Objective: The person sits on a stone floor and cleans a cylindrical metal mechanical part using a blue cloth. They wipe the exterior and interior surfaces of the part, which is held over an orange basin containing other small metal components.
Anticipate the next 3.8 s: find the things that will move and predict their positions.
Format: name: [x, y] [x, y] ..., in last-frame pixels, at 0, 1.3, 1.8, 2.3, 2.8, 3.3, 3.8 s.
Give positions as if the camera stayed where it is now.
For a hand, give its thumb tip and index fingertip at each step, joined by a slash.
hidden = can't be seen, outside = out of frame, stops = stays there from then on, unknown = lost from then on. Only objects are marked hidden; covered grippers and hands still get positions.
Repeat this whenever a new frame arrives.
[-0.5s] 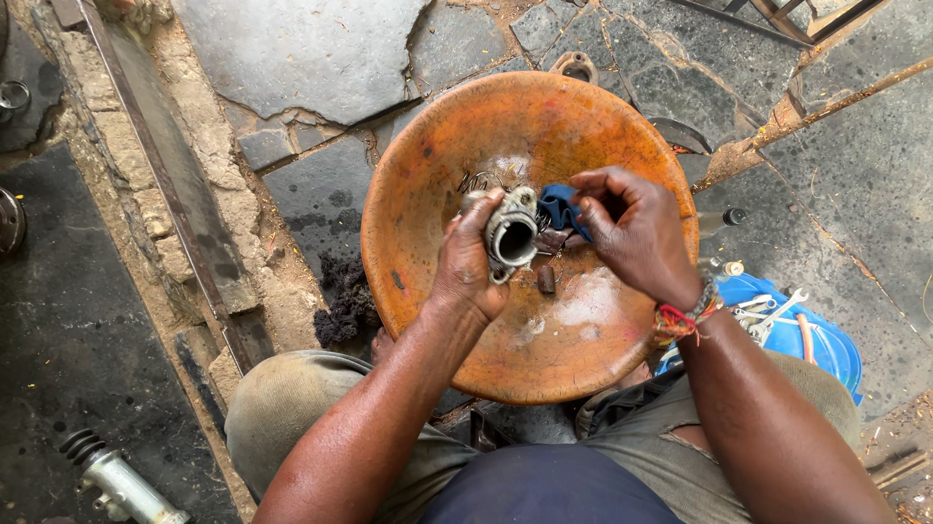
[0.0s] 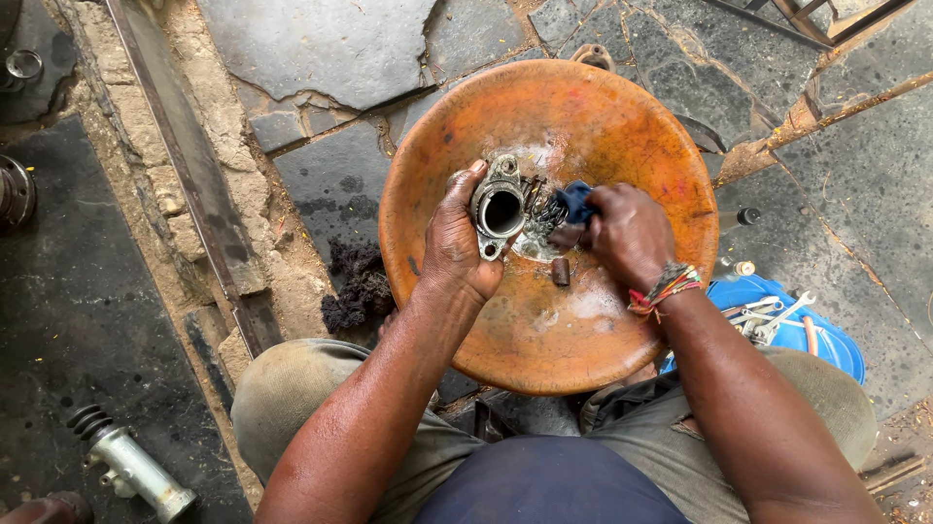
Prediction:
flanged cylindrical metal part: [499, 210] [495, 205] [499, 203] [499, 207] [500, 205] [525, 197] [565, 170]
blue cloth: [576, 202] [533, 226] [542, 234] [539, 223] [576, 202] [535, 173] hidden
left hand: [477, 168]/[484, 166] [468, 162]/[471, 167] [475, 162]/[481, 165] [473, 165]/[476, 167] [473, 164]/[484, 166] [490, 159]/[519, 162] [521, 138]/[518, 162]
right hand: [594, 220]/[588, 200] [541, 241]/[543, 225] [561, 223]/[549, 209] [546, 243]/[550, 222] [590, 192]/[568, 184] [529, 159]/[518, 165] [470, 99]/[502, 161]

